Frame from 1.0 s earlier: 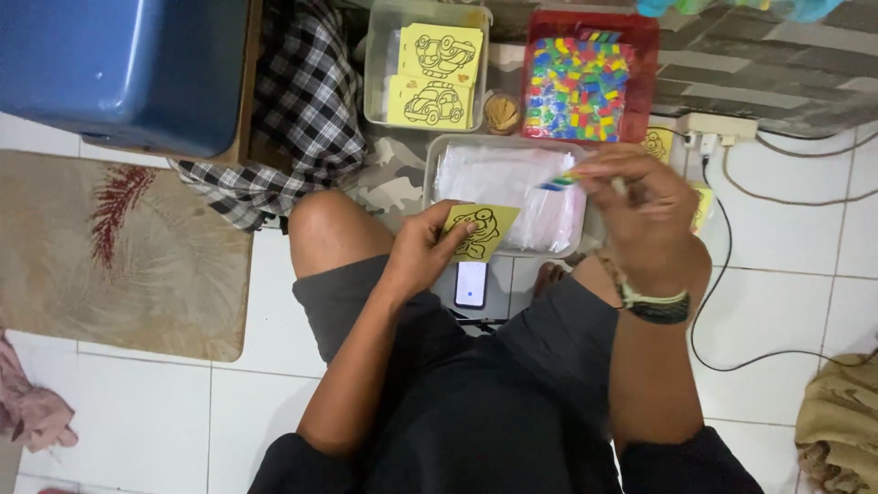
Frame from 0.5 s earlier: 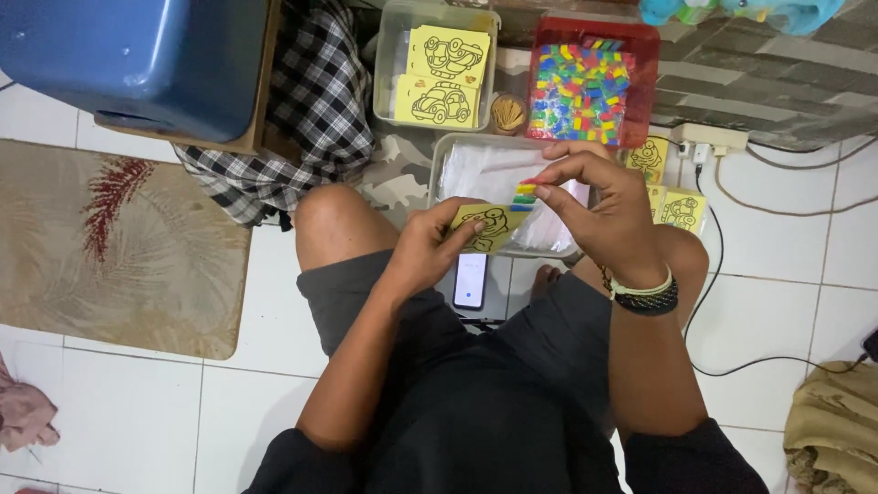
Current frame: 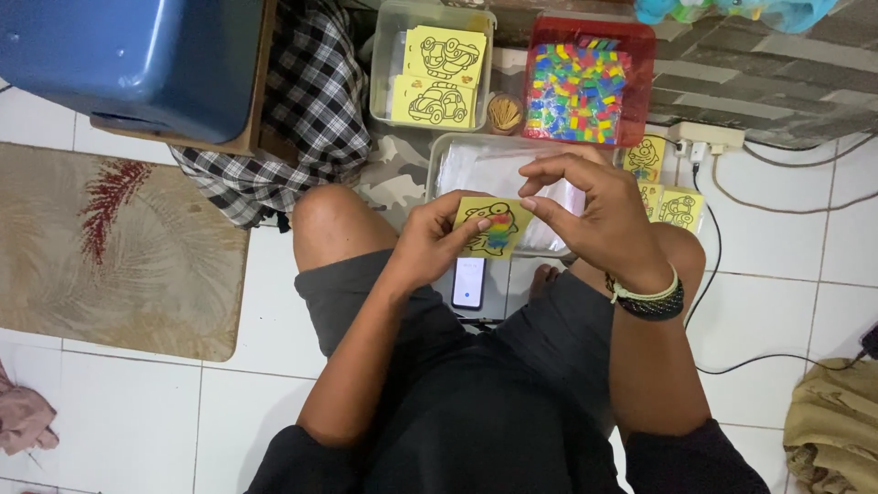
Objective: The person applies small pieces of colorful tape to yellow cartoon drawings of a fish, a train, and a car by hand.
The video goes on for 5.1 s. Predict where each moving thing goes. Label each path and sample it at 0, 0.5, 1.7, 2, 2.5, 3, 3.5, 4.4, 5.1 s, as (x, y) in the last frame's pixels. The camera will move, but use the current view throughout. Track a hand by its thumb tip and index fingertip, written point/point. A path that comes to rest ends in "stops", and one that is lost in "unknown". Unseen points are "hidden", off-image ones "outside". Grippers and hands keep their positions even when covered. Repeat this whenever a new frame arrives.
yellow cartoon card in clear sleeve: (491, 226) (494, 217) (436, 220) (439, 220) (445, 214) (499, 229) (493, 235) (501, 224) (495, 233)
rainbow-colored strip: (498, 231) (505, 234) (449, 237) (451, 239) (456, 231) (499, 242) (490, 250) (513, 231) (503, 245)
thin wooden stick: hidden hidden hidden hidden (524, 108) (583, 174) (526, 206) hidden hidden
left hand: (486, 226)/(494, 200) (490, 214)/(494, 188) (428, 220)/(432, 203) (430, 220)/(433, 201) (436, 215)/(438, 198) (481, 232)/(488, 219) (478, 236)/(485, 221) (498, 240)/(500, 196) (474, 199)/(477, 174)
right hand: (527, 201)/(521, 177) (527, 192)/(541, 171) (518, 130)/(503, 124) (516, 117)/(509, 107) (542, 105)/(551, 81) (580, 165)/(595, 149) (527, 205)/(528, 178) (538, 215)/(540, 212) (539, 196)/(528, 213)

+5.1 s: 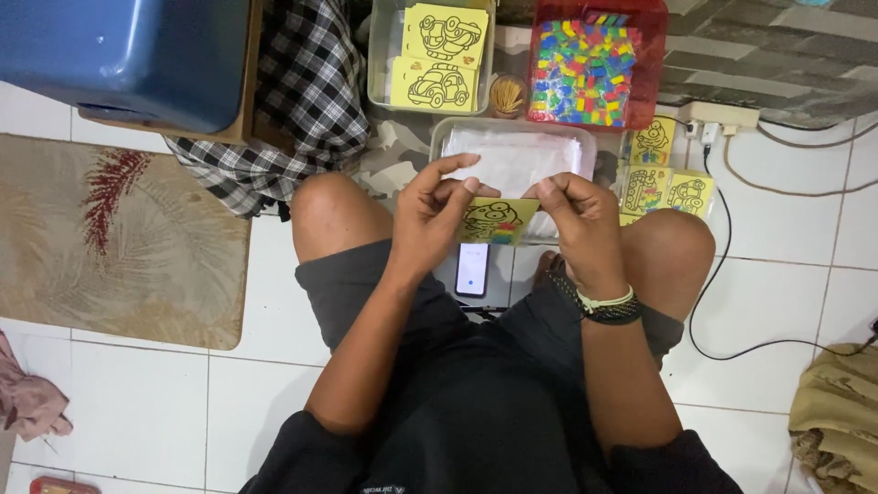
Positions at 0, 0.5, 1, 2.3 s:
left hand: (474, 184)/(478, 158) (488, 204)/(501, 188) (492, 204)/(502, 185) (466, 190)/(465, 179)
right hand: (542, 180)/(531, 198) (548, 189)/(543, 179) (542, 207)/(543, 190) (527, 200)/(530, 195)

